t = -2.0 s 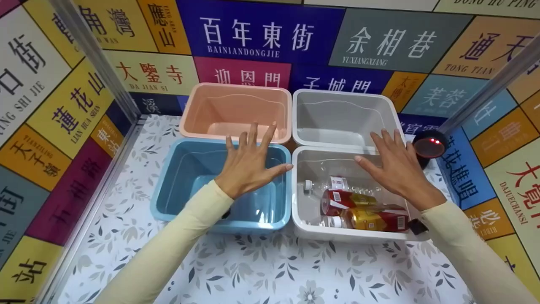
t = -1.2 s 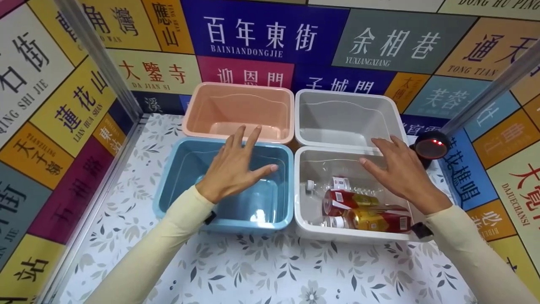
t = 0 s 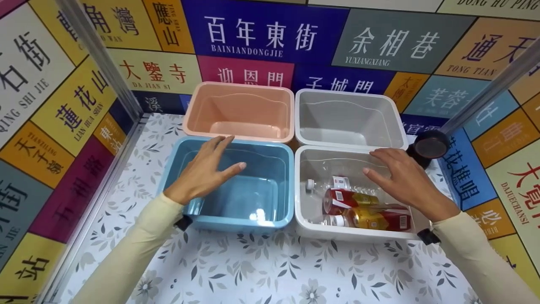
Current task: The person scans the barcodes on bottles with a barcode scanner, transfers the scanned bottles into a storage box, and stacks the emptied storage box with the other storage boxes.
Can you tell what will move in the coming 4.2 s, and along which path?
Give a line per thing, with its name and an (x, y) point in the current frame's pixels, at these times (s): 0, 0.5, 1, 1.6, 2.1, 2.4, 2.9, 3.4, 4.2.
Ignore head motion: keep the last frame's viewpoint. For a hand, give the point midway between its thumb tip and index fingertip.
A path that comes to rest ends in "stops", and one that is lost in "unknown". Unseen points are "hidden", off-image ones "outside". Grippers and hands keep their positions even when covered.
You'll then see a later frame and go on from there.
left hand: (244, 145) (233, 150) (223, 153) (212, 157) (201, 155) (193, 156) (183, 161) (182, 164) (175, 165)
right hand: (371, 160) (370, 161) (370, 165) (370, 170) (370, 174) (368, 177) (368, 182) (367, 188) (368, 200)

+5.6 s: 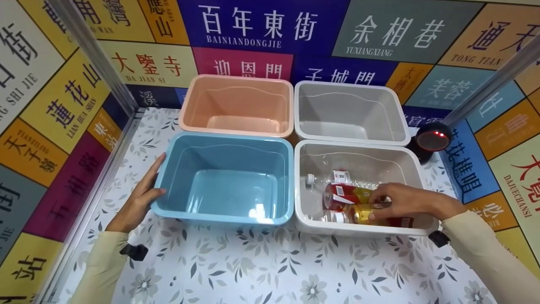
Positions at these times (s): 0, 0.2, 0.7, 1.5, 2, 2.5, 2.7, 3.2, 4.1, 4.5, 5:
yellow tea bottle with red label and white cap: (374, 215) (374, 215) (374, 215) (375, 214) (375, 214) (376, 212) (376, 205) (374, 194) (377, 178) (383, 166) (389, 159)
right hand: (375, 209) (375, 209) (376, 208) (376, 211) (378, 209) (381, 204) (379, 200) (378, 188) (383, 178) (389, 168) (395, 160)

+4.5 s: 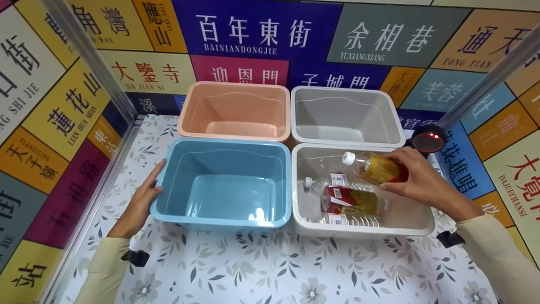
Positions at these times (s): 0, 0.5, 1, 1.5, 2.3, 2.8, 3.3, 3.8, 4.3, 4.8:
yellow tea bottle with red label and white cap: (378, 168) (384, 160) (392, 154) (402, 149) (415, 145) (423, 144) (427, 146) (430, 150) (433, 152) (433, 154)
right hand: (384, 169) (390, 161) (398, 155) (410, 151) (423, 147) (430, 147) (436, 148) (438, 150) stops

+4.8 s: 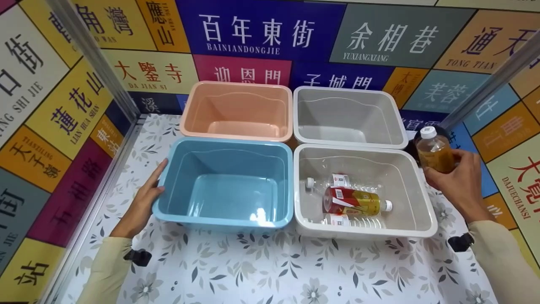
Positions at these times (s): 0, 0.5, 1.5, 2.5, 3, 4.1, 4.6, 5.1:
yellow tea bottle with red label and white cap: (436, 155) (434, 158) (439, 158) (448, 156) (448, 150) (444, 138) (438, 133) (431, 131)
right hand: (443, 156) (440, 157) (440, 159) (452, 152) (452, 147) (450, 137) (444, 132) (438, 131)

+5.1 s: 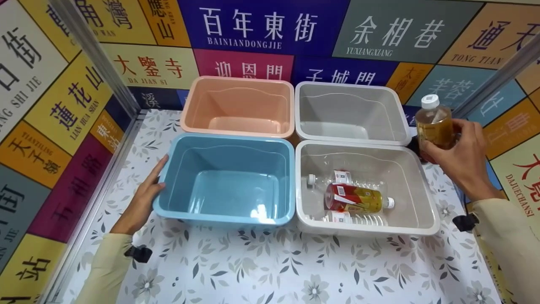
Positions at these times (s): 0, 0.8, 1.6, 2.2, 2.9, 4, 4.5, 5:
yellow tea bottle with red label and white cap: (435, 127) (420, 124) (406, 121) (398, 118) (387, 116) (365, 118) (363, 121) (362, 122)
right hand: (442, 127) (427, 124) (412, 121) (408, 119) (396, 117) (375, 117) (371, 119) (369, 121)

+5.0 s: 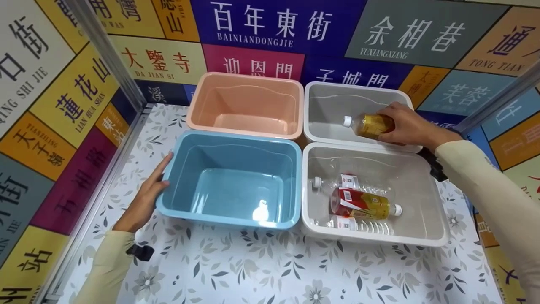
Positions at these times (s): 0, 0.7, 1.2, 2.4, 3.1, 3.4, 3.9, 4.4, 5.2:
right hand: (380, 125) (376, 128) (376, 130) (375, 130) (376, 129) (375, 134) (370, 141) (368, 146) (368, 157)

